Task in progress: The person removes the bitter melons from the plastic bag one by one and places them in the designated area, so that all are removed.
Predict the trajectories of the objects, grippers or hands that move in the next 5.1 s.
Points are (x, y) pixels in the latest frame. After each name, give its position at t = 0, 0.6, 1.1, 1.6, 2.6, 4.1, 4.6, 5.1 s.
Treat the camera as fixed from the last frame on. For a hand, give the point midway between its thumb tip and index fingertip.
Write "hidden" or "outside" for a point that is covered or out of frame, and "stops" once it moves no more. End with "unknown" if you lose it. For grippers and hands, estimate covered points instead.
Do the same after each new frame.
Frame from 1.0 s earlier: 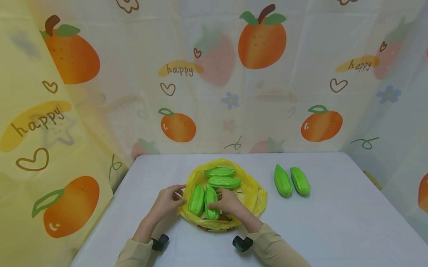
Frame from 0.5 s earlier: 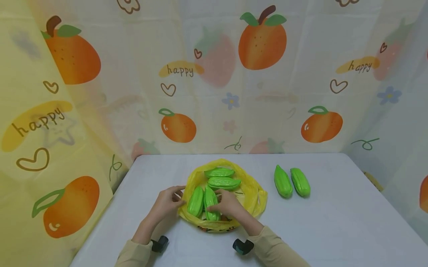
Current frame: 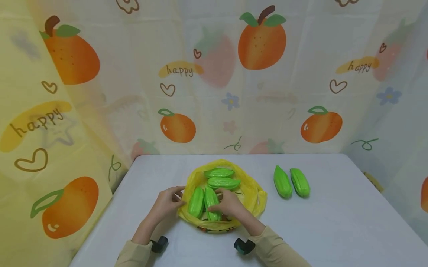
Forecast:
green bitter melon: (212, 203) (220, 199) (229, 190) (240, 182) (265, 174) (296, 169) (305, 168) (312, 168)
right hand: (208, 200) (215, 193) (225, 185) (236, 177) (261, 169) (293, 165) (302, 165) (309, 165)

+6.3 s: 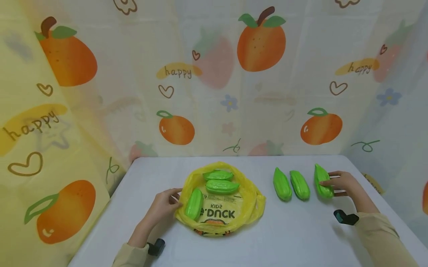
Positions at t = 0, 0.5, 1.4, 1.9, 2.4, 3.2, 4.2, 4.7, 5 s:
right hand: (319, 178) (318, 179) (316, 181) (319, 180) (326, 175) (290, 176) (244, 179) (228, 178) (218, 179)

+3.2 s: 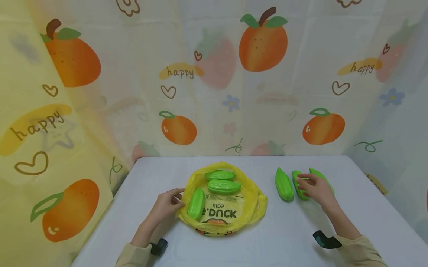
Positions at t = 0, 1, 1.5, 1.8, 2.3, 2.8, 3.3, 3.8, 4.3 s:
right hand: (292, 176) (246, 179) (230, 178) (220, 178) (207, 186) (199, 195) (197, 198) (195, 200) (194, 201)

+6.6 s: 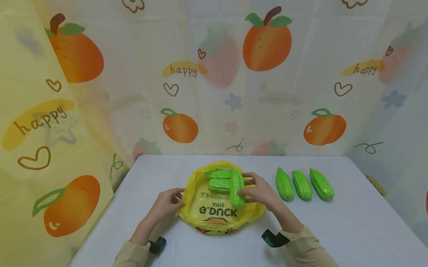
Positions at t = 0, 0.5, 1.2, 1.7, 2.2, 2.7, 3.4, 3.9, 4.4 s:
green bitter melon: (237, 189) (249, 189) (268, 195) (274, 202) (282, 211) (288, 216) (293, 220) stops
right hand: (235, 182) (247, 183) (266, 190) (272, 197) (279, 203) (285, 208) (291, 211) stops

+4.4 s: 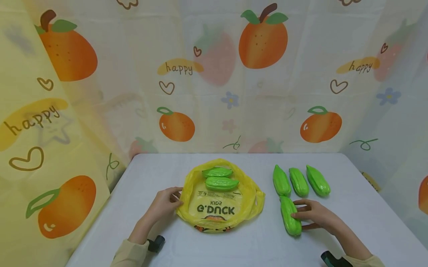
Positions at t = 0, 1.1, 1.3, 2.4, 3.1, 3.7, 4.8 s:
right hand: (288, 208) (286, 208) (286, 208) (293, 203) (283, 184) (264, 178) (234, 182)

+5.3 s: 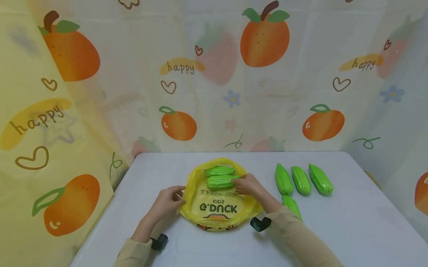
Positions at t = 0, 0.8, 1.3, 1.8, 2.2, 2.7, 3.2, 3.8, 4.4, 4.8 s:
green bitter melon: (222, 182) (216, 184) (213, 182) (212, 182) (212, 181) (214, 180) (215, 181) (219, 180) (225, 179) (229, 179)
right hand: (233, 179) (224, 175) (218, 177) (218, 178) (218, 175) (220, 173) (220, 171) (222, 169) (228, 168) (231, 168)

